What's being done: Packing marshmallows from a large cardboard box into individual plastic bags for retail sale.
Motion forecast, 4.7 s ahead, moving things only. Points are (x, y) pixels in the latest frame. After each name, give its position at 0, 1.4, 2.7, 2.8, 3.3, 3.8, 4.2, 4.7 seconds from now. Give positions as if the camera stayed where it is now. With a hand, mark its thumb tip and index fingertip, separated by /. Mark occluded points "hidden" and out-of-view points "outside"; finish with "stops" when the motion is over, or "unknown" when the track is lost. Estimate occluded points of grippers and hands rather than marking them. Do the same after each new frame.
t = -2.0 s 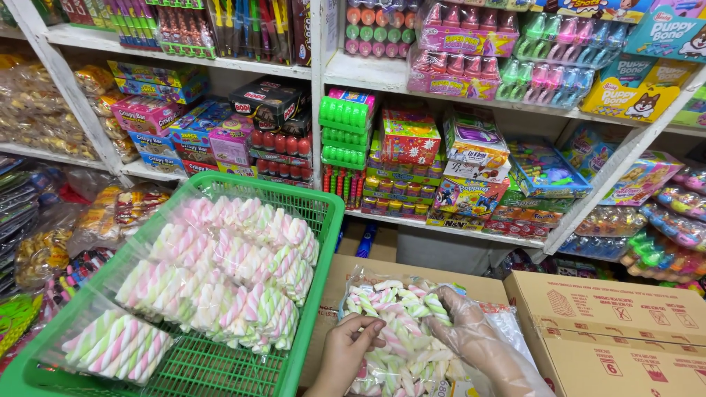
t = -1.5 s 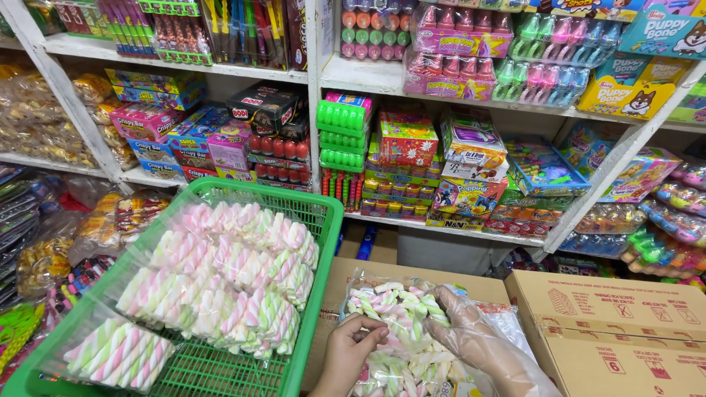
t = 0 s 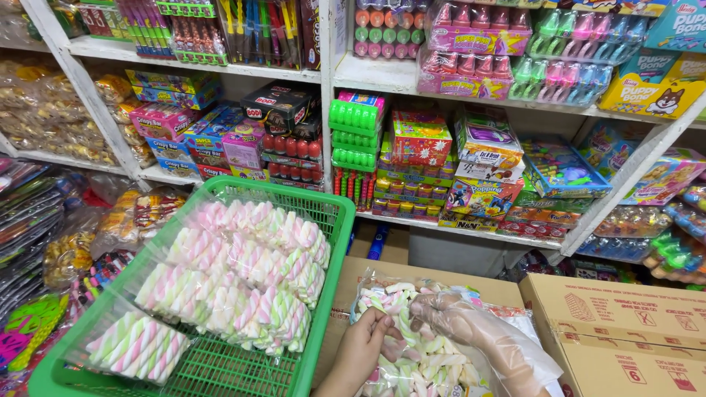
small clear plastic bag: (382, 355) (402, 355) (411, 373) (410, 372) (411, 371) (413, 357) (415, 364) (389, 368)
bunch of green twisted marshmallows: (406, 316) (416, 308) (422, 334) (424, 336) (420, 340) (429, 321) (429, 326) (394, 328)
left hand: (388, 318)/(388, 331) (419, 337)/(401, 325) (421, 326)/(414, 321) (416, 322)/(412, 316) (423, 326)/(417, 317) (429, 340)/(422, 334) (431, 343)/(421, 337) (400, 340)/(388, 334)
right hand: (413, 314)/(414, 324) (428, 293)/(422, 284) (432, 317)/(429, 306) (434, 317)/(430, 308) (427, 327)/(412, 322) (440, 308)/(423, 297) (448, 312)/(432, 310) (445, 311)/(437, 307)

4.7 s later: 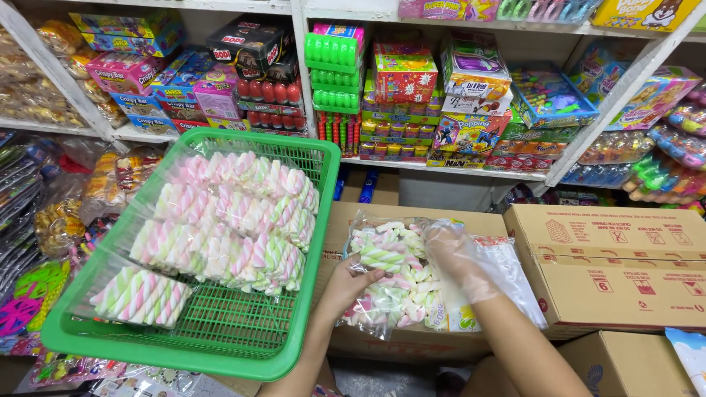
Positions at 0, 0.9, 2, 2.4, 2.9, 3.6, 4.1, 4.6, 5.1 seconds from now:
small clear plastic bag: (378, 293) (366, 303) (369, 305) (367, 306) (378, 300) (390, 304) (392, 305) (392, 301) (398, 311)
bunch of green twisted marshmallows: (382, 258) (366, 269) (372, 269) (371, 272) (383, 267) (398, 272) (401, 276) (399, 273) (406, 285)
bunch of green twisted marshmallows: hidden hidden hidden hidden (401, 229) (400, 230) (394, 255) (395, 258) (403, 266)
left hand: (387, 268)/(377, 264) (373, 281)/(363, 274) (376, 285)/(368, 270) (376, 286)/(368, 272) (384, 286)/(377, 273) (392, 288)/(383, 267) (398, 287)/(390, 265) (399, 283)/(389, 259) (400, 297)/(393, 258)
right hand: (431, 240)/(424, 238) (419, 261)/(414, 254) (434, 251)/(427, 239) (401, 231)/(407, 238) (401, 245)/(397, 227) (394, 235)/(389, 218) (404, 254)/(398, 244) (406, 255)/(405, 250) (411, 251)/(410, 254)

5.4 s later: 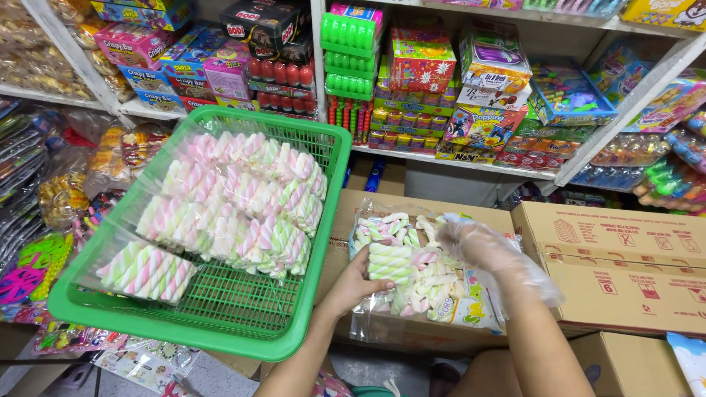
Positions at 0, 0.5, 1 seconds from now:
right hand: (444, 242)/(435, 240) (447, 257)/(442, 250) (405, 243)/(407, 232)

